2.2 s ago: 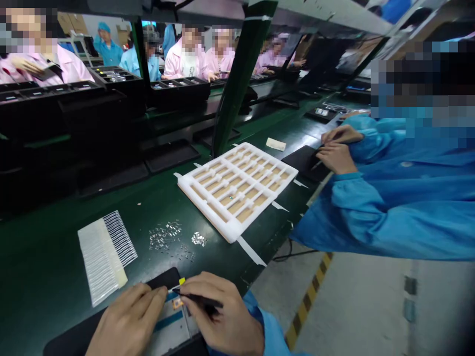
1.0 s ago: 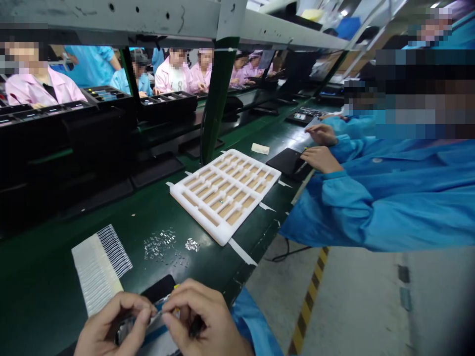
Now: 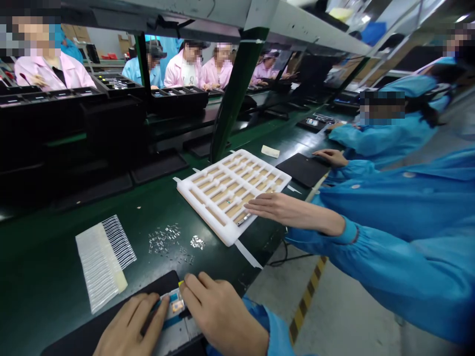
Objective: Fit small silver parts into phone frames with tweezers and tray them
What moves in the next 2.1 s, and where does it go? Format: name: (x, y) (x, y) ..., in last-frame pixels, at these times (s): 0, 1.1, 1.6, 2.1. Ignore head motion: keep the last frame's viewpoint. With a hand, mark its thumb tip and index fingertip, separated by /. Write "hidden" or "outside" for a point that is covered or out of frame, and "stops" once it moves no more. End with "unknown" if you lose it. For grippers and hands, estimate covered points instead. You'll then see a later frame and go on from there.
black tweezers: hidden (241, 267) (225, 271) (223, 264)
phone frame with blue strips: (169, 318) (173, 316) (86, 188) (107, 180)
left hand: outside/(169, 301) (164, 350)/(166, 301) (85, 185)/(79, 187) (205, 185)/(197, 175)
right hand: (185, 293)/(183, 296) (235, 254)/(216, 262) (239, 255)/(215, 264) (239, 249)/(208, 255)

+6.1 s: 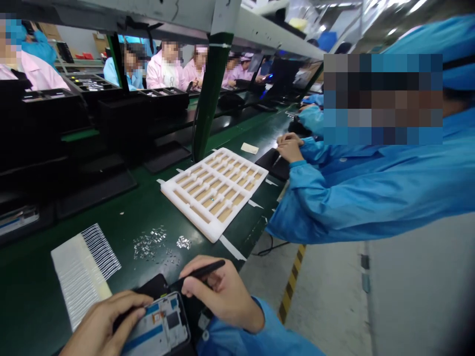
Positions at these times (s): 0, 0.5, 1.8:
black tweezers: (196, 275) (176, 294) (180, 312)
phone frame with blue strips: (154, 329) (147, 338) (148, 337)
right hand: (182, 281)/(178, 278) (165, 303)/(157, 303) (165, 313)/(155, 308)

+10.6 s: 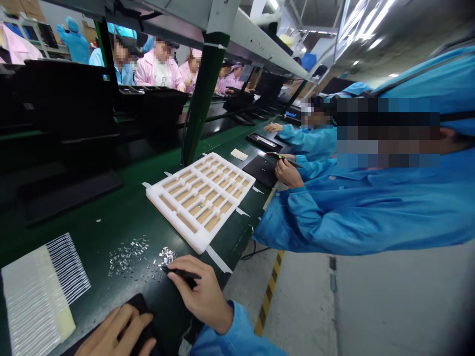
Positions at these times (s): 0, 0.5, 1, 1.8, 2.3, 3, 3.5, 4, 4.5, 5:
black tweezers: (183, 273) (185, 271) (169, 262) (173, 261) (176, 262) (179, 258) (180, 264) (183, 271) (183, 271) (187, 272)
right hand: (172, 273)/(166, 271) (172, 272)/(167, 270) (153, 266)/(155, 268) (162, 263)/(157, 259) (162, 264)/(157, 263) (163, 259)/(162, 260) (167, 263)/(163, 262) (171, 270)/(166, 267) (172, 271)/(166, 269) (175, 271)/(170, 268)

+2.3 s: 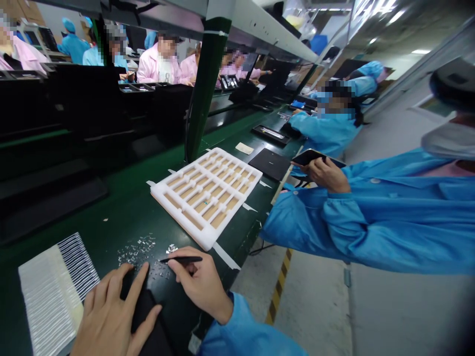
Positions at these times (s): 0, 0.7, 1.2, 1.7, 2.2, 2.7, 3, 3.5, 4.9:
black tweezers: (183, 259) (185, 256) (186, 261) (190, 268) (190, 268) (194, 269) (197, 271) (198, 274) (192, 270)
right hand: (169, 261)/(164, 260) (170, 256)/(168, 258) (173, 261)/(169, 260) (178, 267)/(172, 265) (179, 268)/(172, 266) (182, 268)/(177, 266) (185, 267)/(179, 267) (186, 273)/(181, 271) (181, 269)/(175, 265)

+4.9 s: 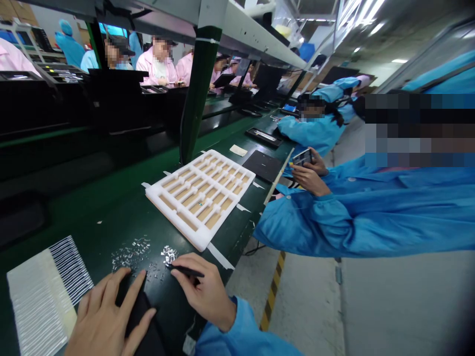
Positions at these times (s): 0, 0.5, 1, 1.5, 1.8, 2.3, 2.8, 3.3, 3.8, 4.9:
black tweezers: (186, 271) (191, 271) (197, 276) (197, 277) (196, 277) (186, 264) (185, 257) (189, 261) (190, 261) (274, 304)
left hand: (145, 303)/(144, 273) (144, 304)/(144, 273) (146, 306)/(148, 274) (147, 309)/(153, 279) (148, 312)/(153, 281) (150, 307)/(155, 276) (151, 302)/(165, 269) (151, 302)/(166, 268) (151, 301)/(161, 266) unknown
right hand: (176, 270)/(170, 266) (177, 270)/(171, 268) (185, 273)/(179, 274) (184, 277)/(178, 274) (185, 279)/(179, 276) (173, 268)/(171, 267) (171, 260)/(171, 262) (175, 264)/(171, 259) (174, 264)/(171, 261) (264, 297)/(253, 298)

